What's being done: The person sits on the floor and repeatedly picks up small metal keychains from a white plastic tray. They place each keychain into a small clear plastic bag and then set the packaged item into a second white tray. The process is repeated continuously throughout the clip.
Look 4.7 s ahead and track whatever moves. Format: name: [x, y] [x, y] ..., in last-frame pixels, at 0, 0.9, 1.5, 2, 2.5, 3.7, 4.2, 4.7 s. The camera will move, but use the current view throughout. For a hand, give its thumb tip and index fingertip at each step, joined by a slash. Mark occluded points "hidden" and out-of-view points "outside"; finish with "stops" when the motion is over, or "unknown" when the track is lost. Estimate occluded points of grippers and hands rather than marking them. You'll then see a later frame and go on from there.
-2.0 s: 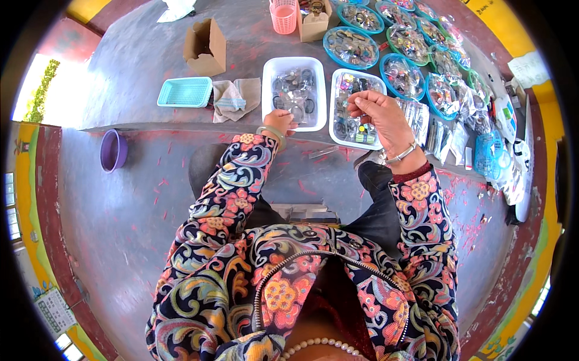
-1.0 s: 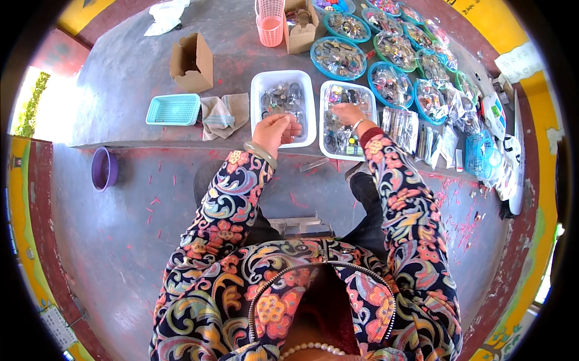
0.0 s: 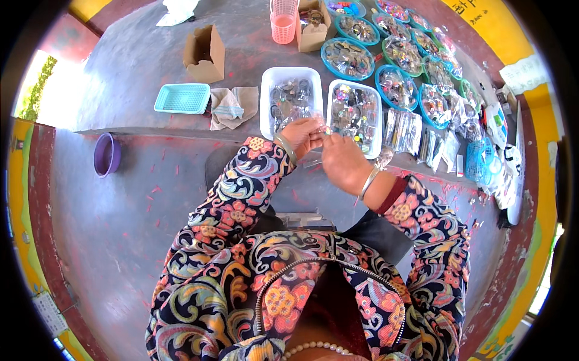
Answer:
pinkish ring keychain in clear bag: [324, 131] [331, 122] [333, 127] [328, 125] [328, 121] [334, 128] [329, 130] [333, 127]
left hand: [318, 119]/[324, 121] [322, 123]/[327, 123] [325, 128]/[328, 128] [321, 124]/[321, 124] [325, 129]/[330, 128] [331, 135]/[333, 134] [330, 143]/[331, 139] [328, 137]/[329, 138]
right hand: [332, 160]/[331, 155] [339, 124]/[337, 126] [339, 124]/[336, 129] [335, 128]/[334, 132] [337, 124]/[334, 125] [336, 127]/[336, 127] [333, 134]/[331, 133] [337, 130]/[339, 126]

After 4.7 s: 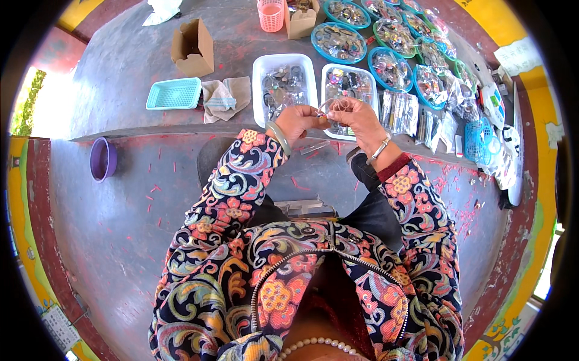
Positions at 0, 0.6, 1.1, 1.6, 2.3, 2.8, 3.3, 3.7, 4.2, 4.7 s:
pinkish ring keychain in clear bag: [327, 110] [325, 112] [326, 109] [321, 105] [277, 107] stops
left hand: [323, 121]/[324, 122] [317, 111]/[318, 112] [318, 110]/[320, 111] [310, 102]/[313, 103] [264, 109]/[267, 109] [265, 109]/[266, 110] [308, 141]/[310, 158] [314, 150]/[312, 158] [318, 156]/[316, 164] [319, 157]/[317, 165]
right hand: [332, 113]/[333, 110] [335, 105]/[333, 107] [342, 97]/[338, 104] [341, 101]/[337, 106] [345, 105]/[337, 108] [367, 93]/[360, 94] [390, 84]/[385, 84] [374, 91]/[373, 92] [359, 89]/[369, 81] [359, 89]/[365, 84]

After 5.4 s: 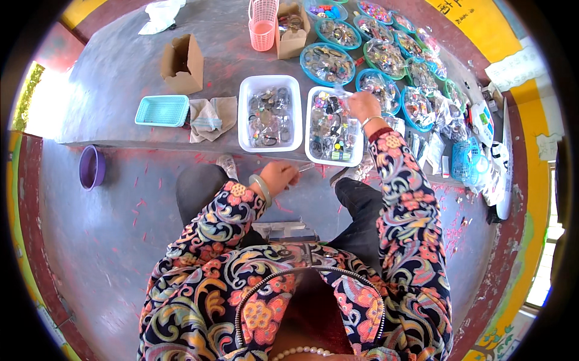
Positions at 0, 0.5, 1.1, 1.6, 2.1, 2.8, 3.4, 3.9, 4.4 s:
gray looped keychain in clear bag: [342, 96] [299, 150] [305, 155] [307, 159] [314, 150] [309, 151] [305, 151] [304, 152] [300, 148]
left hand: [296, 169]/[297, 177] [292, 149]/[295, 153] [298, 155]/[305, 157] [300, 161]/[304, 162] [299, 159]/[306, 160] [299, 161]/[301, 162] [301, 161]/[304, 161] [302, 164]/[301, 164] [298, 161]/[296, 160]
right hand: [351, 101]/[355, 107] [308, 182]/[312, 178] [316, 150]/[315, 148] [315, 146]/[313, 146] [325, 135]/[320, 138] [318, 142]/[315, 145] [312, 151]/[312, 153] [311, 151]/[312, 153] [307, 156]/[309, 157]

